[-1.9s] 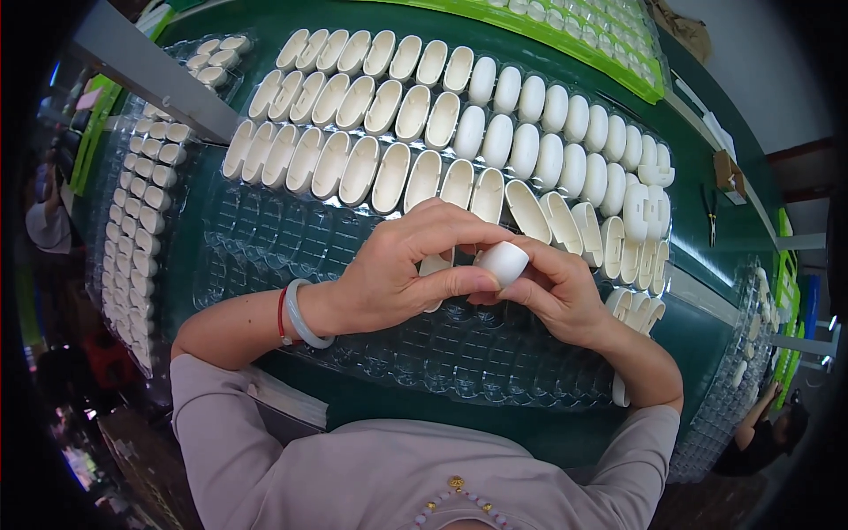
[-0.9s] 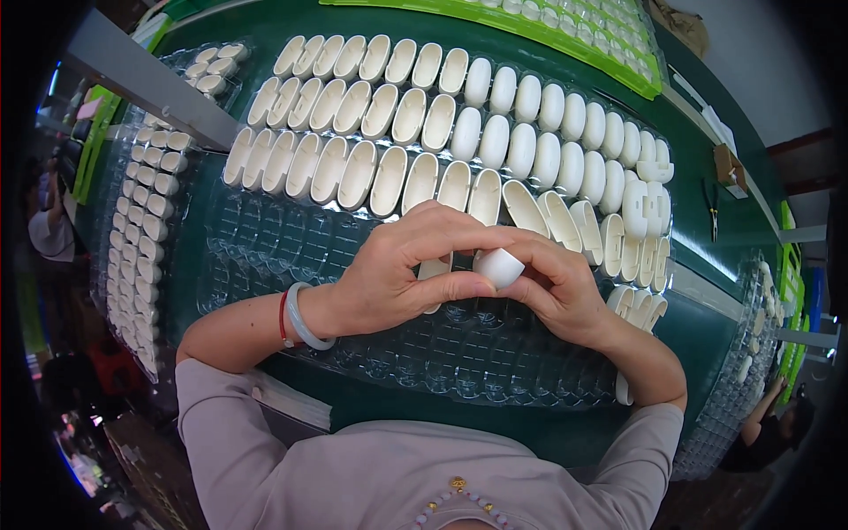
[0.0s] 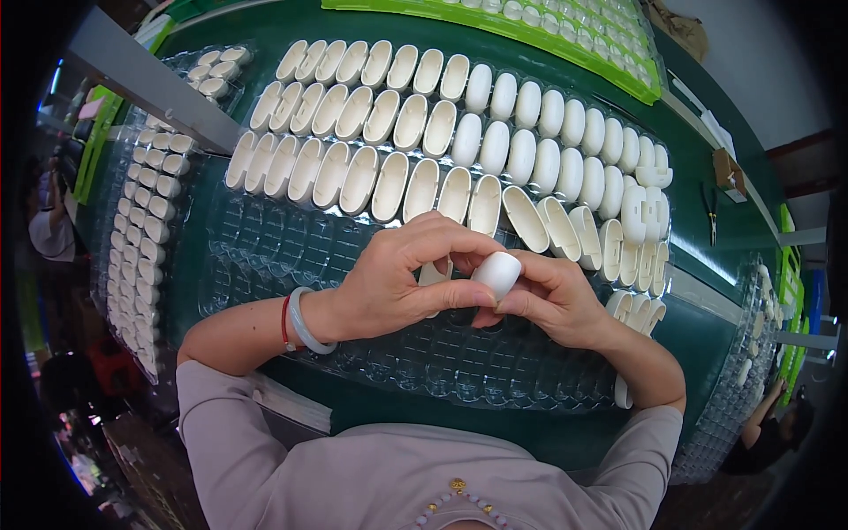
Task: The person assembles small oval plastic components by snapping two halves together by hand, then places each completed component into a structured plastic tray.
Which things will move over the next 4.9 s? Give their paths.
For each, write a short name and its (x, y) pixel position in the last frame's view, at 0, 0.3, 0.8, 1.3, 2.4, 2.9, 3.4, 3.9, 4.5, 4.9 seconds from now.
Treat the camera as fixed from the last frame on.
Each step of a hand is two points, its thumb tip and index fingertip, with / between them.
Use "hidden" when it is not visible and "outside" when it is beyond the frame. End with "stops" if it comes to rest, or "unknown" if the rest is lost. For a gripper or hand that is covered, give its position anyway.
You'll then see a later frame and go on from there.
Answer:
white oval plastic shell: (497, 276) (510, 263) (508, 275) (517, 267) (465, 198) (464, 201) (461, 206) (477, 194) (480, 204) (484, 202)
left hand: (480, 304)/(494, 253) (478, 288)/(495, 241) (476, 286)/(507, 244) (477, 299)/(491, 269) (440, 197)/(465, 184) (442, 209)/(466, 177) (455, 243)/(466, 186) (435, 183)/(467, 161) (449, 201)/(482, 171) (454, 221)/(481, 182)
right hand: (498, 304)/(478, 273) (505, 289)/(534, 245) (495, 303)/(544, 230) (500, 300)/(511, 252) (462, 234)/(471, 184) (458, 243)/(472, 193) (460, 244)/(479, 207) (467, 231)/(496, 178) (463, 243)/(487, 184) (468, 244)/(487, 187)

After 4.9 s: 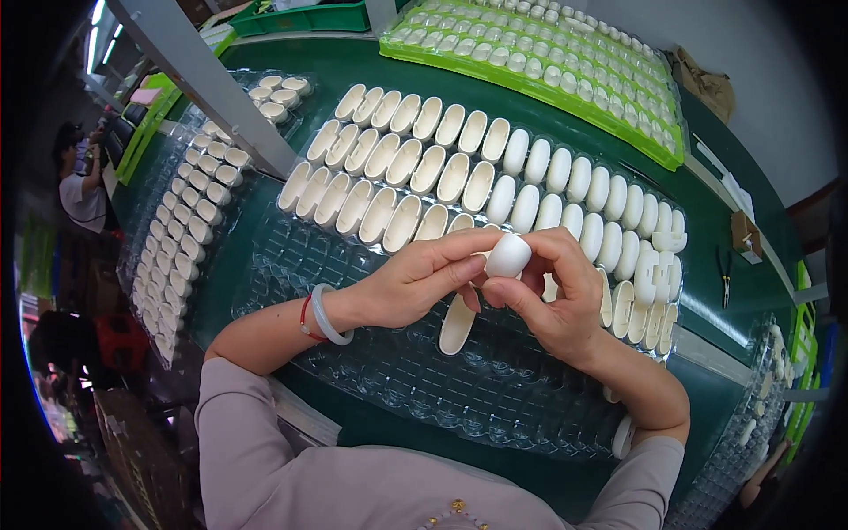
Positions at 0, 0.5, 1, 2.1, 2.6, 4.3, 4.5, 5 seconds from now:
white oval plastic shell: (507, 257) (449, 278) (208, 93) hidden hidden hidden hidden hidden
white oval plastic shell: (457, 323) (457, 323) (457, 323) (460, 320) (486, 272) (251, 81) (260, 82) (251, 88)
left hand: (479, 271)/(506, 239) (447, 310)/(453, 256) (207, 105)/(211, 96) (253, 268)/(257, 247) (483, 307)/(496, 244) (241, 92)/(248, 89) (251, 93)/(256, 90) (244, 83)/(250, 72)
right hand: (489, 292)/(511, 245) (508, 283)/(510, 267) (491, 291)/(488, 290) (496, 342)/(476, 330) (500, 294)/(494, 260) (500, 305)/(491, 299) (503, 304)/(494, 300) (506, 299)/(500, 296)

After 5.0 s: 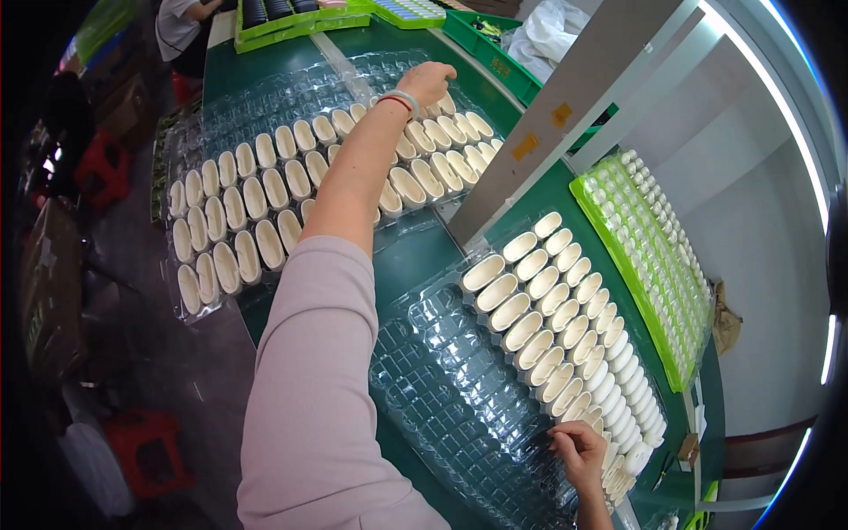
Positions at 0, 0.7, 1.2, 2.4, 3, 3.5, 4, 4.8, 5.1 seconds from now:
white oval plastic shell: hidden hidden hidden (585, 497) (576, 467) (573, 466) (573, 469) (471, 102) (471, 110)
left hand: (447, 92)/(456, 88) (482, 124)/(470, 116) (502, 127)/(491, 119) (536, 500)/(595, 461) (553, 480)/(582, 453) (548, 478)/(584, 453) (557, 480)/(578, 457) (456, 95)/(458, 96) (457, 106)/(457, 107)
right hand: (557, 437)/(555, 433) (571, 434)/(568, 431) (570, 439)/(567, 436) (584, 519)/(587, 513) (562, 486)/(584, 464) (557, 486)/(579, 465) (558, 482)/(579, 462) (551, 465)/(554, 461) (557, 467)/(559, 461)

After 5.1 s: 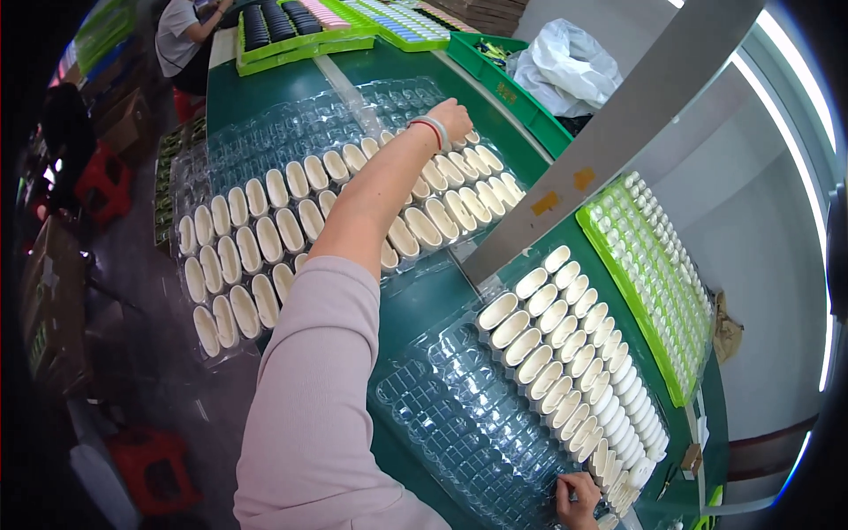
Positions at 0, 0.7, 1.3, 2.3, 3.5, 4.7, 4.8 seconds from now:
clear plastic tray of shells: (331, 175) (322, 193) (295, 204) (252, 273) (259, 227) (327, 148) (332, 138)
left hand: (456, 133)/(457, 133) (179, 168)/(167, 176) (190, 183)/(198, 184) (165, 286)/(170, 287) (195, 211)/(197, 213) (369, 168)/(378, 171) (371, 152)/(380, 157)
right hand: (562, 482)/(563, 477) (566, 471)/(567, 464) (577, 454)/(581, 445) (315, 392)/(313, 372) (455, 270)/(434, 278) (425, 370)/(430, 330) (433, 406)/(426, 376)

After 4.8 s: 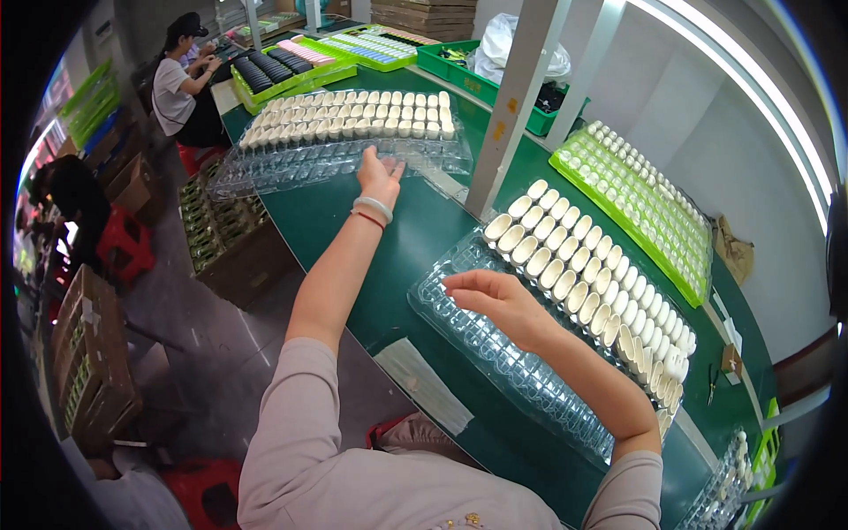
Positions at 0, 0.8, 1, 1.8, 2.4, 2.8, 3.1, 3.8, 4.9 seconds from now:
clear plastic tray of shells: (344, 135) (351, 137) (363, 138) (362, 158) (350, 174) (352, 171) (349, 164) (347, 163) (391, 145)
left hand: (374, 146)/(381, 150) (384, 180)/(381, 170) (409, 177)/(413, 168) (470, 141)/(469, 132) (499, 151)/(502, 150) (500, 141)/(506, 130) (476, 142)/(487, 140) (484, 157)/(486, 147) (501, 144)/(495, 139)
right hand: (457, 294)/(448, 280) (590, 384)/(576, 382) (610, 394)/(597, 391) (595, 297)/(593, 278) (527, 175)/(512, 170) (524, 175)/(510, 172) (491, 164)/(496, 172) (488, 167)/(492, 171) (489, 163)/(493, 162)

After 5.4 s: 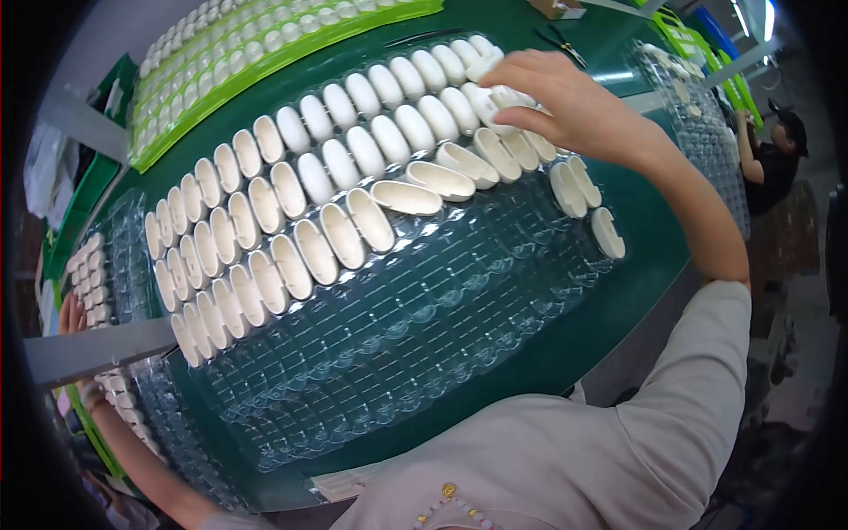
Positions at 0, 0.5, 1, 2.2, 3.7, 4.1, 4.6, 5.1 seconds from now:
white oval plastic shell: (567, 189) (551, 176) (458, 310) (426, 284) (435, 284) (438, 291) (436, 292) (418, 234)
clear plastic tray of shells: (119, 325) (138, 411) stops
right hand: (502, 118)/(495, 88) (549, 204)/(561, 196) (501, 298)/(495, 285) (455, 273)/(439, 273) (457, 308)/(407, 287) (457, 310)/(411, 296) (454, 303)/(425, 287) (432, 267)/(400, 213)

